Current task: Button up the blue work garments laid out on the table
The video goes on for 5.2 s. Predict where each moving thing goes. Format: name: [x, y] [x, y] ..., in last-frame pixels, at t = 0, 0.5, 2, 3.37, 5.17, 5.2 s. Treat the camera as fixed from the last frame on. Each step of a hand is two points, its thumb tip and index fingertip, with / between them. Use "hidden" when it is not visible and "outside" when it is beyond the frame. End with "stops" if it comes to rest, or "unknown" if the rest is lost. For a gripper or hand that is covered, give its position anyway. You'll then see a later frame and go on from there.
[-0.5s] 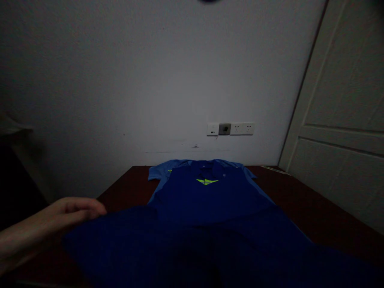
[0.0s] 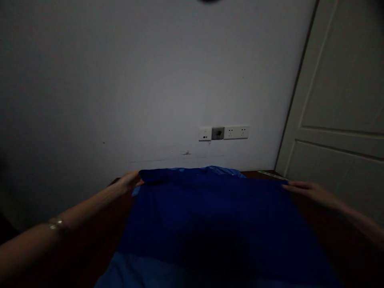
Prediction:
dark blue work shirt: [210, 216] [205, 214] [203, 209] [203, 206] [204, 227] [204, 227]
right hand: [284, 187]/[287, 188] [257, 193]/[261, 203] [243, 179]/[246, 182] [288, 227]/[286, 223] [322, 273]/[320, 265] [322, 273]/[320, 265]

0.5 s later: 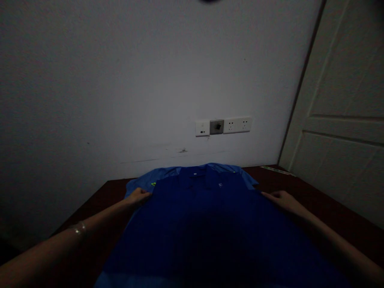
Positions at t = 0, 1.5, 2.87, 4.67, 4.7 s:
dark blue work shirt: [205, 220] [203, 212] [203, 212] [205, 241] [205, 241]
left hand: [153, 193]/[147, 200] [152, 183]/[152, 188] [127, 225]/[118, 233] outside [97, 281]/[90, 284]
right hand: [263, 193]/[267, 203] [246, 177]/[249, 180] [302, 233]/[298, 228] outside/[343, 279] outside/[343, 279]

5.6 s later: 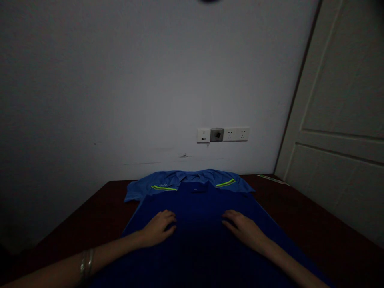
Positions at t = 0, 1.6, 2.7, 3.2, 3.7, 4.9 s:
dark blue work shirt: [199, 228] [200, 228] [199, 230] [200, 231] [200, 232] [217, 221]
right hand: [224, 222]/[221, 217] [232, 197]/[232, 192] [237, 203]/[230, 194] [238, 203]/[235, 198] [238, 200]/[234, 194] [274, 179]/[259, 172]

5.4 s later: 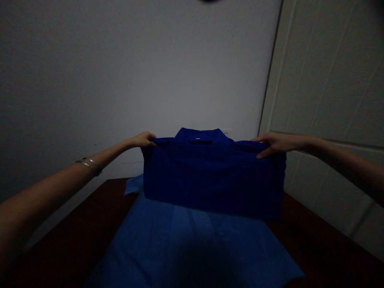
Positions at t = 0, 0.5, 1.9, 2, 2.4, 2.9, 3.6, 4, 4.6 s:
dark blue work shirt: [210, 174] [230, 178] [273, 193] [277, 196] [283, 202] [279, 208] [277, 203] stops
left hand: [156, 146]/[156, 146] [180, 136]/[181, 134] [243, 148]/[245, 148] [248, 149]/[250, 149] [256, 154]/[257, 154] [254, 166]/[254, 161] unknown
right hand: [258, 158]/[242, 150] [267, 160]/[248, 143] [327, 200]/[308, 179] [333, 205]/[314, 184] [352, 215]/[323, 192] [347, 225]/[325, 207] unknown

